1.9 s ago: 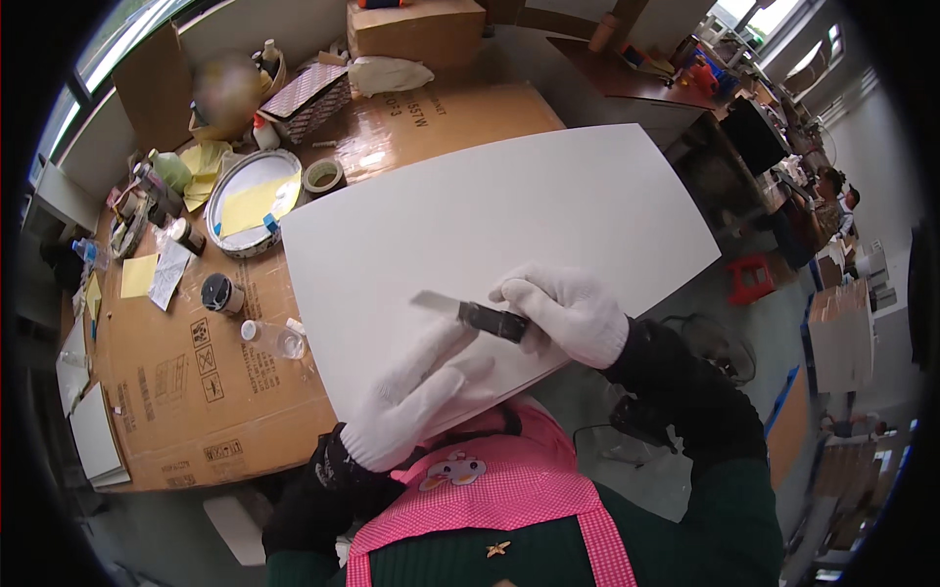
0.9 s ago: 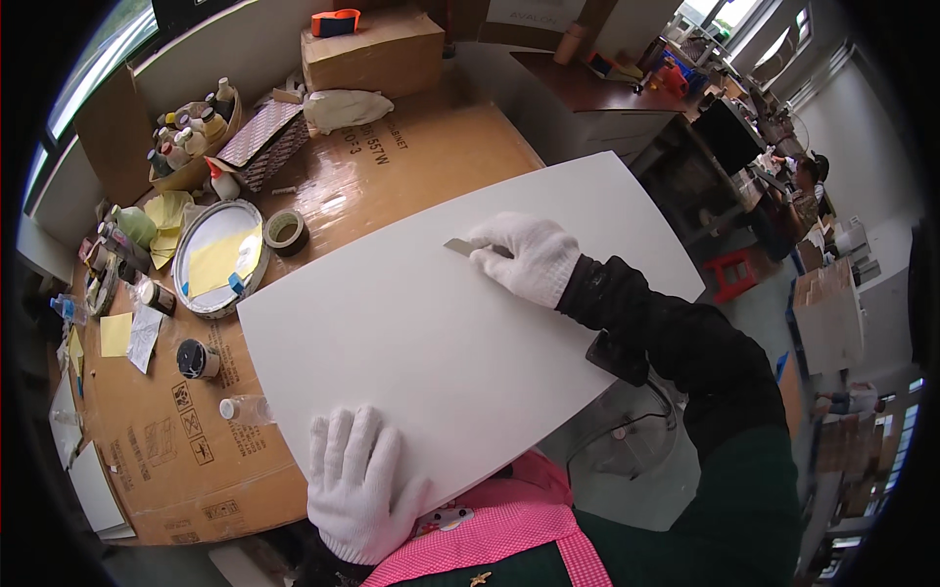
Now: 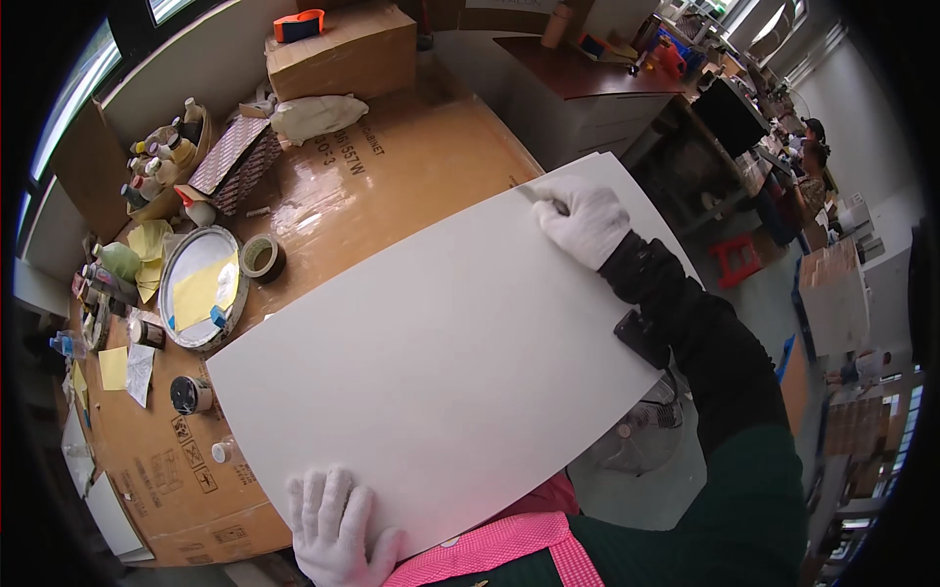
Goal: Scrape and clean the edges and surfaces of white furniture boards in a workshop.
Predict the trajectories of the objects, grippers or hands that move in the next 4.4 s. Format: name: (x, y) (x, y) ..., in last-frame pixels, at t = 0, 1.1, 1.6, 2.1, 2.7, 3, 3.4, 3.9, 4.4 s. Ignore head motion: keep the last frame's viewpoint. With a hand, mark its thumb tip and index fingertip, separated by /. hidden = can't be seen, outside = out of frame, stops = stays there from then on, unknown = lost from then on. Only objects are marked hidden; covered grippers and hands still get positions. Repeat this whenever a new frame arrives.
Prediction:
scraper blade with black handle: (535, 197) (548, 203) (483, 236) (483, 222) (504, 229) (586, 155) (668, 172) (648, 360) (746, 288)
right hand: (542, 215)/(536, 201) (554, 210)/(551, 209) (501, 240)/(497, 232) (512, 217)/(501, 197) (538, 220)/(526, 204) (595, 169)/(590, 158) (669, 178)/(668, 179) (668, 359)/(659, 335) (755, 275)/(740, 267)

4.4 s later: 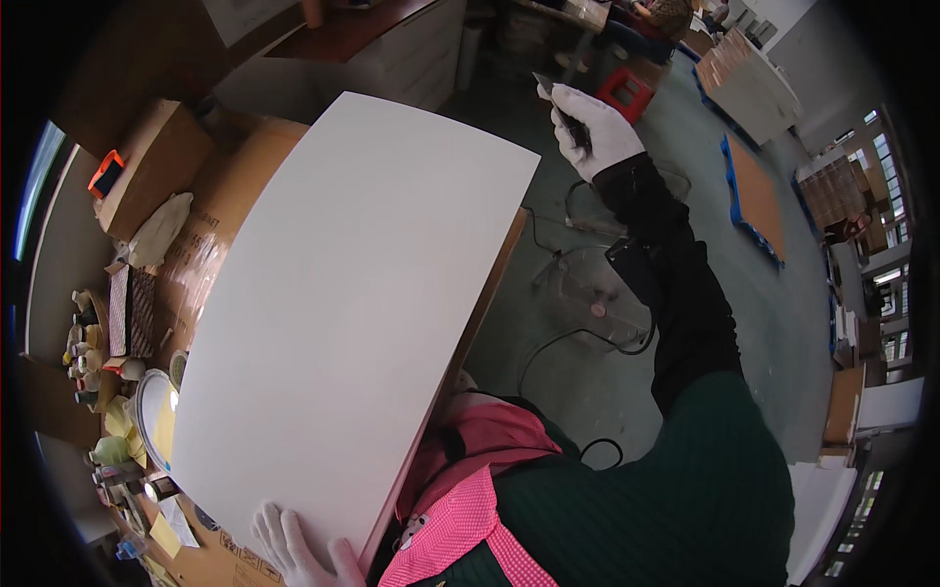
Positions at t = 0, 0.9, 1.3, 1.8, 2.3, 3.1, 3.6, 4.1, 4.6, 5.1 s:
scraper blade with black handle: (564, 112) (438, 312) (356, 574) (357, 544) (360, 510) (351, 457) (347, 422) (311, 482) (291, 492) (320, 576)
left hand: (337, 541)/(288, 514) (285, 557)/(258, 537) (289, 553)/(259, 536) (293, 524)/(258, 505) (313, 546)/(281, 530) (299, 570)/(257, 545) (344, 569)/(275, 538) (351, 573)/(274, 538) (370, 576)/(274, 538) (364, 576)/(272, 536)
right hand: (564, 90)/(543, 95) (452, 321)/(435, 301) (373, 549)/(355, 547) (371, 426)/(383, 424) (383, 513)/(363, 493) (390, 567)/(366, 559) (335, 422)/(352, 408) (307, 496)/(312, 484) (301, 505)/(307, 497) (317, 563)/(321, 558)

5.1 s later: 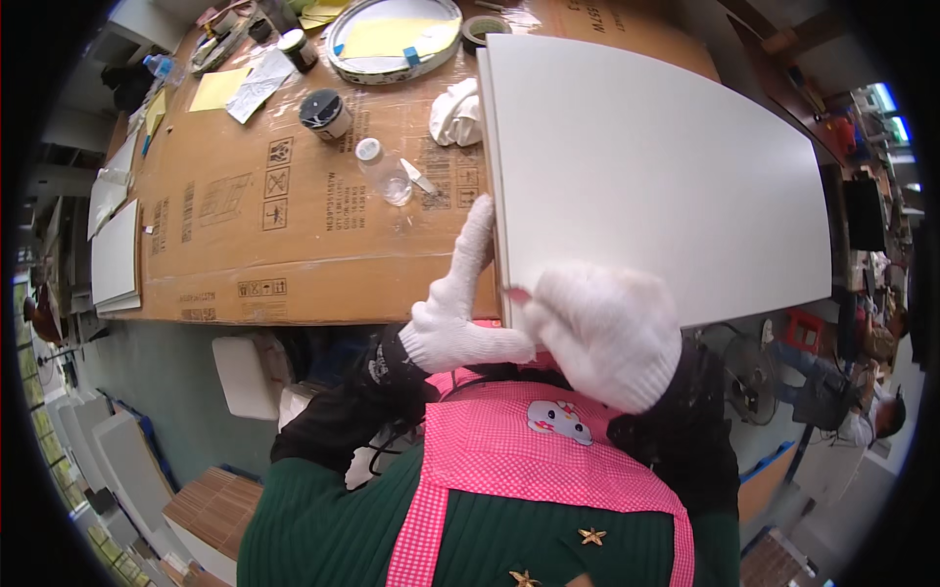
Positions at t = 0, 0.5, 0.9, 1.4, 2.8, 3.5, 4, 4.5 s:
scraper blade with black handle: (521, 298) (625, 265) (577, 277) (594, 272) (684, 252) (762, 271) (757, 261) (765, 271)
left hand: (528, 350)/(480, 201) (541, 359)/(491, 218) (529, 372)/(488, 208) (531, 382)/(488, 207) (621, 461)/(667, 401) (479, 6)/outside (657, 267)/(696, 206) (615, 200)/(604, 112)
right hand: (573, 289)/(577, 291) (630, 269)/(634, 278) (590, 297)/(593, 296) (607, 296)/(609, 294) (701, 264)/(698, 270) (773, 259)/(763, 271) (768, 252)/(759, 264) (776, 260)/(759, 262)

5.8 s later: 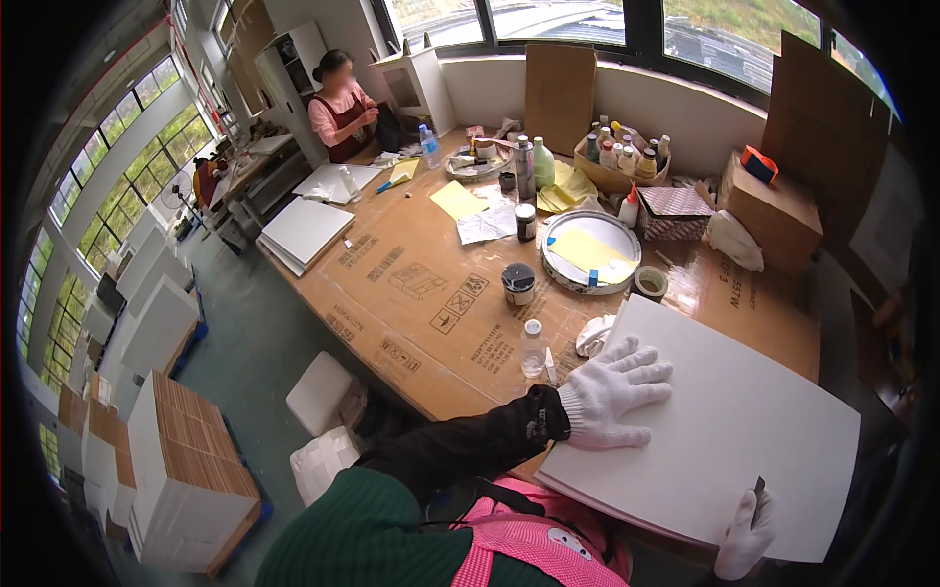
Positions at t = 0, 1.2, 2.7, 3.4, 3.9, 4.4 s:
scraper blade with black handle: (756, 496) (756, 491) (749, 501) (719, 374) (747, 358) (878, 451)
right hand: (753, 494)/(746, 499) (760, 497)/(742, 506) (758, 496)/(746, 499) (725, 344)/(708, 351) (768, 335)/(755, 327) (890, 442)/(883, 439)

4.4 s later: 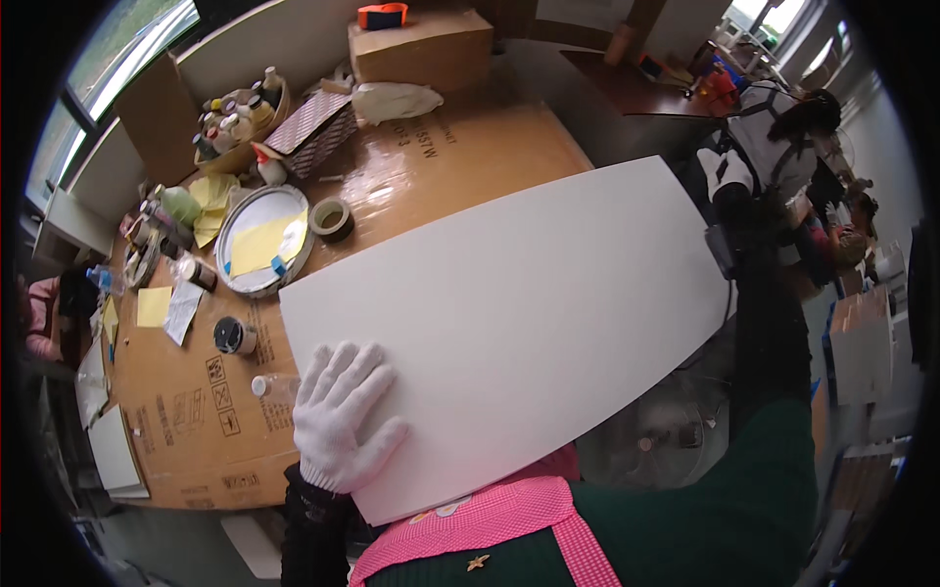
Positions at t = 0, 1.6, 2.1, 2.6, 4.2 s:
scraper blade with black handle: (723, 166) (460, 333) (713, 201) (541, 442) (610, 419)
right hand: (732, 151)/(720, 153) (436, 298)/(422, 294) (715, 176)/(707, 178) (541, 383)/(498, 368) (617, 369)/(605, 363)

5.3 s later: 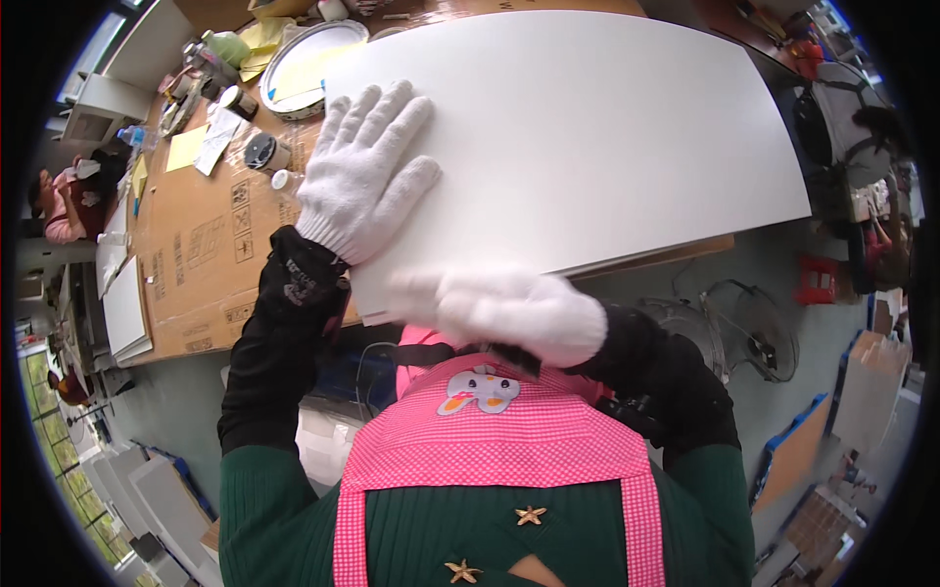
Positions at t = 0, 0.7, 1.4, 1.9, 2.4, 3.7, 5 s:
scraper blade with black handle: (507, 354) (713, 266) (793, 222) hidden hidden hidden hidden
large white furniture board: (566, 147) (570, 139) (558, 162) (541, 183) (571, 1) (505, 62) (505, 160)
left hand: (427, 165)/(418, 100) (471, 320)/(496, 246) (292, 182)/(283, 135) (292, 117)/(308, 115) (227, 50)/(213, 21) (235, 84)/(255, 69) (292, 268)/(333, 259)
right hand: (465, 305)/(419, 301) (792, 160)/(795, 173) (780, 233)/(781, 248) (772, 214)/(757, 230) (883, 152)/(875, 137) (739, 50)/(719, 42) (741, 100)/(726, 92)

